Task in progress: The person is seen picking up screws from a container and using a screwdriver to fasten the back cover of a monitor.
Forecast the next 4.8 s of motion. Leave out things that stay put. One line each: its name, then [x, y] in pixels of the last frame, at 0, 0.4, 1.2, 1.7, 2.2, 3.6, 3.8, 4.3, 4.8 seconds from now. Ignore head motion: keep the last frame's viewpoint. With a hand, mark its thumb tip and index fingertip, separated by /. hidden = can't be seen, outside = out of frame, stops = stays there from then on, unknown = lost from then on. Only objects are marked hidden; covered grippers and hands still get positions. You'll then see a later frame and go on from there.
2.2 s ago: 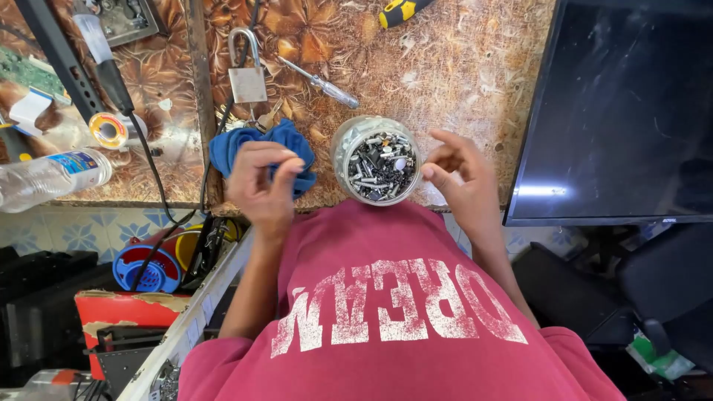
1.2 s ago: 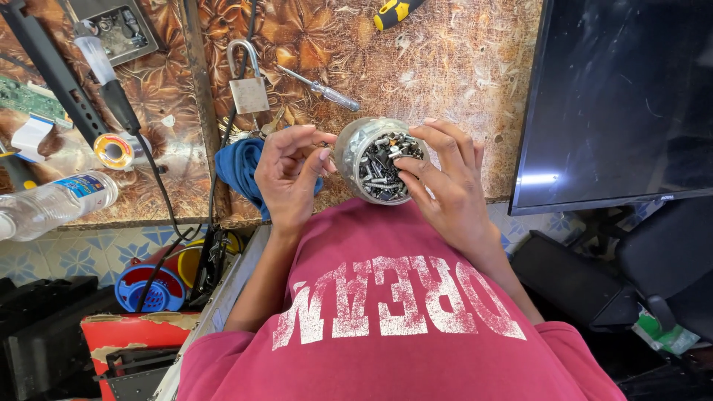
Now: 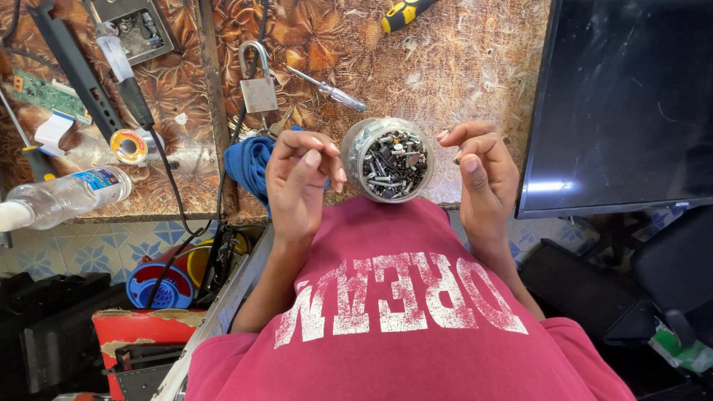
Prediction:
left hand: [315, 151]/[320, 148] [371, 175]/[373, 164] [395, 168]/[412, 160] [400, 164]/[397, 163] [416, 161]/[404, 162] [395, 164]/[397, 163] [393, 162]/[396, 161] [398, 168]/[403, 167] [401, 173]/[414, 167]

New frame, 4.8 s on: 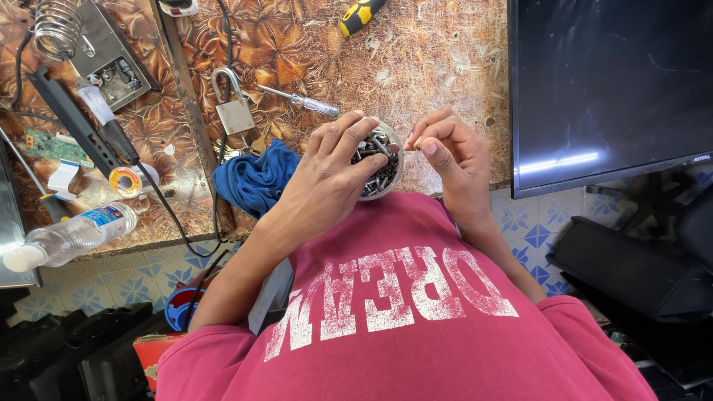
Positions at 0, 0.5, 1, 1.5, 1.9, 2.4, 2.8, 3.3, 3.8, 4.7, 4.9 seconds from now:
yellow and black screwdriver: [364, 13] [364, 13] [364, 13] [364, 13] [364, 13] [364, 13] [364, 13] [364, 13] outside [581, 316] [594, 346]
small metal screw: [417, 147] [416, 145] [418, 145] [418, 146] [419, 146] [411, 147] [406, 157] [359, 182] hidden hidden [476, 248]
left hand: [369, 169]/[380, 162] [361, 160]/[360, 174] [376, 165]/[380, 167] [387, 169]/[389, 170] [391, 172]/[391, 168] [352, 163]/[364, 166] [353, 168]/[357, 152] [362, 186]/[369, 180] [306, 229]/[321, 231] [426, 252]/[433, 251] [464, 259]/[472, 259]
right hand: [424, 140]/[417, 149] [424, 138]/[417, 148] [426, 137]/[419, 147] [427, 138]/[419, 146] [428, 139]/[420, 148] [419, 141]/[413, 149] [415, 151]/[405, 157] [369, 190]/[363, 179] [372, 35]/outside [608, 345]/[605, 324] [629, 374]/[622, 356]

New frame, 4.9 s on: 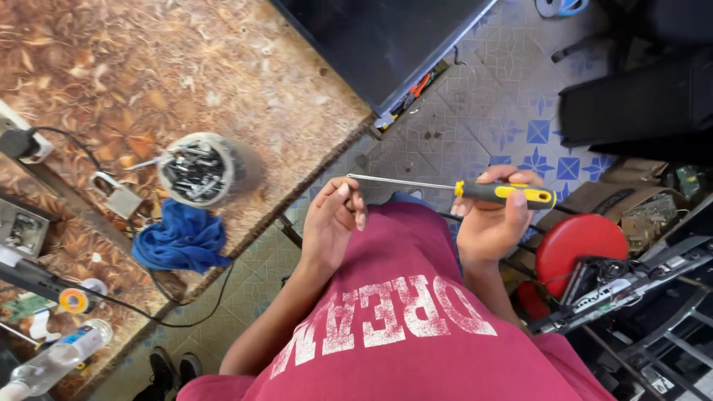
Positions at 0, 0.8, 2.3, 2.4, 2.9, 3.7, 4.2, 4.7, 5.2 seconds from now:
yellow and black screwdriver: [462, 189] [690, 243] outside outside outside outside outside stops
small metal screw: [349, 176] [536, 176] outside outside outside outside outside stops
left hand: [344, 192]/[354, 187] [540, 185]/[548, 183] outside outside outside outside outside stops
right hand: [521, 193]/[518, 182] [692, 270]/[694, 255] outside outside outside outside outside outside outside

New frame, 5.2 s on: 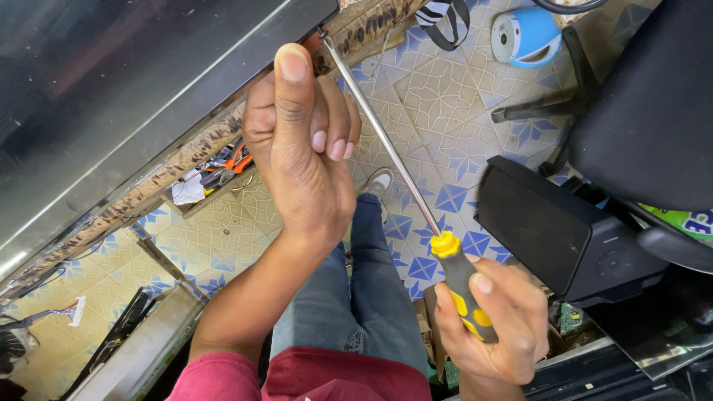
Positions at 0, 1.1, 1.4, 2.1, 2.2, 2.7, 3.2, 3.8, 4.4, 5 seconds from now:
yellow and black screwdriver: [436, 228] [430, 227] [427, 223] [441, 207] [447, 208] [460, 203] [462, 207] [461, 214] [459, 209] [427, 214]
small metal screw: [321, 32] [317, 34] [327, 32] [334, 11] [329, 12] [329, 6] [330, 11] [326, 21] [337, 27] hidden
left hand: [294, 63]/[315, 144] [320, 76]/[370, 53] [348, 113]/[399, 96] [359, 98]/[394, 89] [358, 97]/[389, 88] [263, 46]/[295, 143] [312, 56]/[303, 125] [305, 60]/[302, 129] [302, 59]/[300, 142] [285, 56]/[279, 140]
right hand: [440, 283]/[484, 279] [469, 287]/[450, 251] [470, 266]/[426, 261] [448, 278]/[495, 259] [460, 276]/[505, 266] [472, 288]/[543, 270] [496, 305]/[552, 266] [479, 298]/[583, 291] [513, 301]/[566, 271] [493, 308]/[477, 266]

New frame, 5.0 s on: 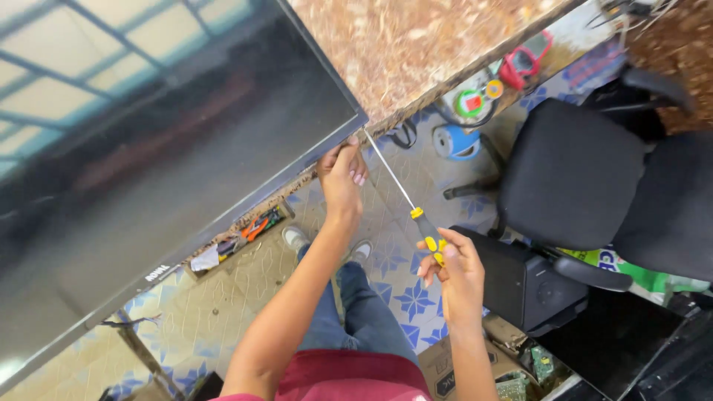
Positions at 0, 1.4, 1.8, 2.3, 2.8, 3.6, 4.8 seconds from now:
yellow and black screwdriver: [413, 207] [423, 208] [426, 208] [430, 205] stops
left hand: [357, 140]/[355, 169] [355, 143]/[354, 179] [358, 146]/[361, 175] [364, 148]/[368, 162] [364, 149]/[366, 167] [364, 148]/[365, 172] [364, 150]/[367, 162]
right hand: [450, 246]/[440, 232] [463, 239]/[460, 225] [466, 237]/[455, 233] [479, 235]/[460, 229] [485, 233]/[460, 226] [473, 235]/[471, 215] [460, 242]/[468, 218]

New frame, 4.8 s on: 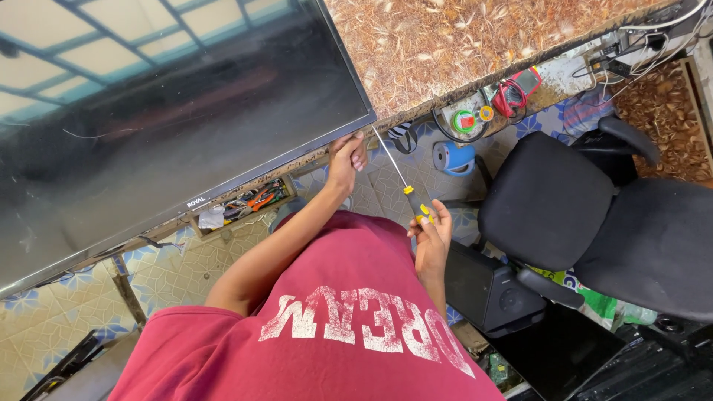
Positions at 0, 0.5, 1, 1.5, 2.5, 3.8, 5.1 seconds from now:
right hand: [424, 219]/[434, 203] [420, 221]/[431, 202] [418, 219]/[428, 203] [410, 220]/[421, 205] [411, 211]/[398, 212] [411, 202]/[397, 207] [400, 205]/[398, 209]

